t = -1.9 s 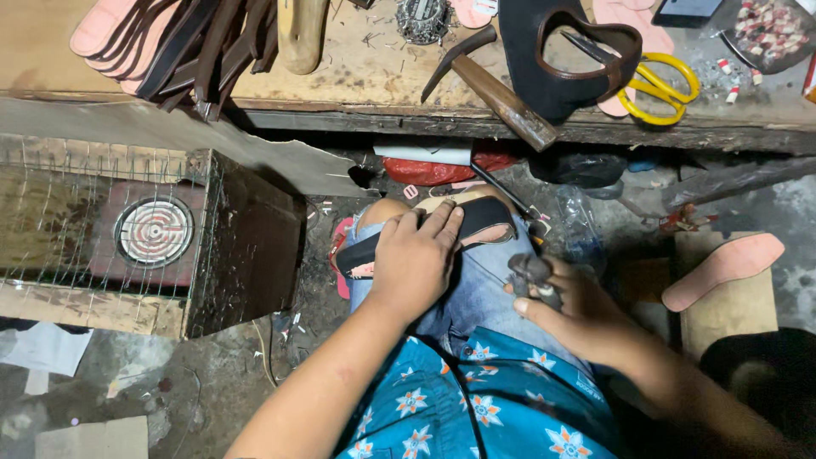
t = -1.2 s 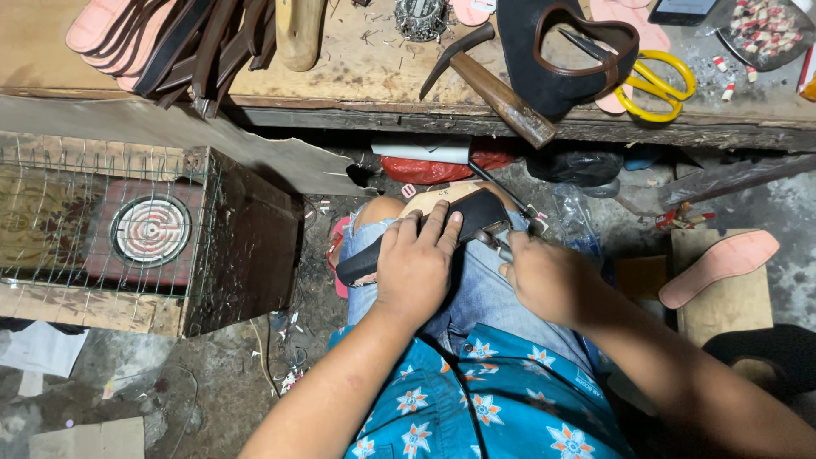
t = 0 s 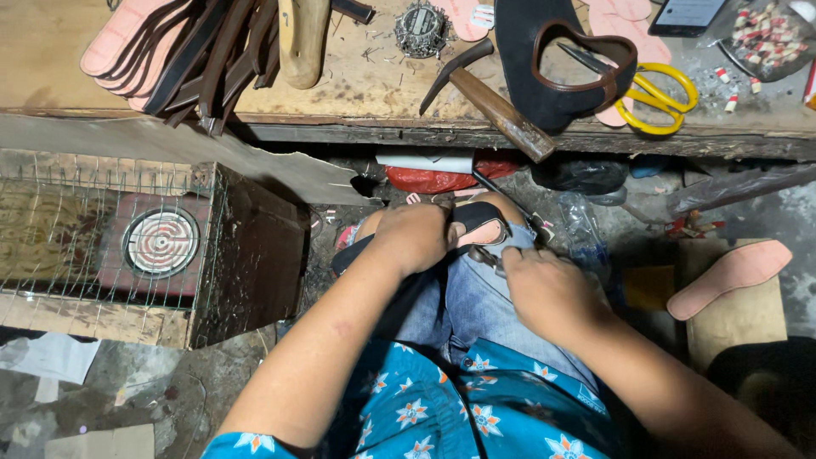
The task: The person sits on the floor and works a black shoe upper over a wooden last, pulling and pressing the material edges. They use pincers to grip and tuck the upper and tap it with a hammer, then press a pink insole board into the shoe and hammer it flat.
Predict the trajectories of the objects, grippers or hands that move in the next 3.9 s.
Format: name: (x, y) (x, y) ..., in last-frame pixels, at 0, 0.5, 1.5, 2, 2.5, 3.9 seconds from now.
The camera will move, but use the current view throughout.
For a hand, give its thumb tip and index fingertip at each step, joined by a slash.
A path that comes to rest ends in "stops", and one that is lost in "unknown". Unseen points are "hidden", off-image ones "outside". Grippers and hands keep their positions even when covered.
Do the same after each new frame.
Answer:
black shoe upper on wooden last: (427, 236) (435, 234) (403, 251) (398, 249) (398, 253) (410, 245)
metal pincers: (495, 261) (502, 270) (425, 281) (419, 278) (411, 287) (422, 275)
left hand: (461, 232)/(444, 222) (447, 252)/(432, 203) (404, 295)/(392, 246) (398, 297)/(392, 247) (378, 286)/(385, 255) (398, 271)/(406, 238)
right hand: (526, 278)/(517, 266) (500, 294)/(496, 256) (439, 309)/(434, 272) (444, 292)/(431, 259) (419, 305)/(426, 294) (446, 291)/(445, 284)

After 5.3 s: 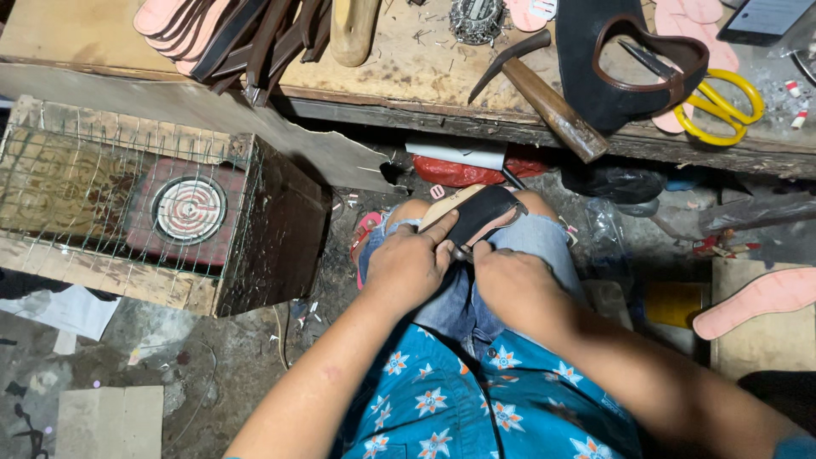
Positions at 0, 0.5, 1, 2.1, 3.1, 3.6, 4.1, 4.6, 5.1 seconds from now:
black shoe upper on wooden last: (459, 224) (464, 229) (465, 225) (469, 221) (457, 250) (452, 254) (449, 254) (459, 255) (442, 236)
metal pincers: (465, 256) (493, 288) (501, 283) (557, 325) (524, 359) stops
wooden-handled hammer: (542, 99) (542, 99) (542, 99) (542, 99) (553, 231) (526, 265) (529, 270) (479, 272) (480, 252)
left hand: (450, 247)/(454, 213) (452, 253)/(463, 218) (461, 247)/(465, 209) (484, 226)/(464, 197) (419, 275)/(424, 261) (420, 278)/(422, 263) (421, 279)/(424, 260) (418, 285)/(421, 252) (402, 270)/(401, 227)
right hand: (494, 267)/(491, 258) (476, 290)/(469, 283) (479, 287)/(469, 283) (548, 364)/(529, 317) (564, 274)/(564, 259) (519, 294)/(537, 286) (480, 294)/(501, 300) (475, 314)/(493, 293) (487, 288)/(484, 238)

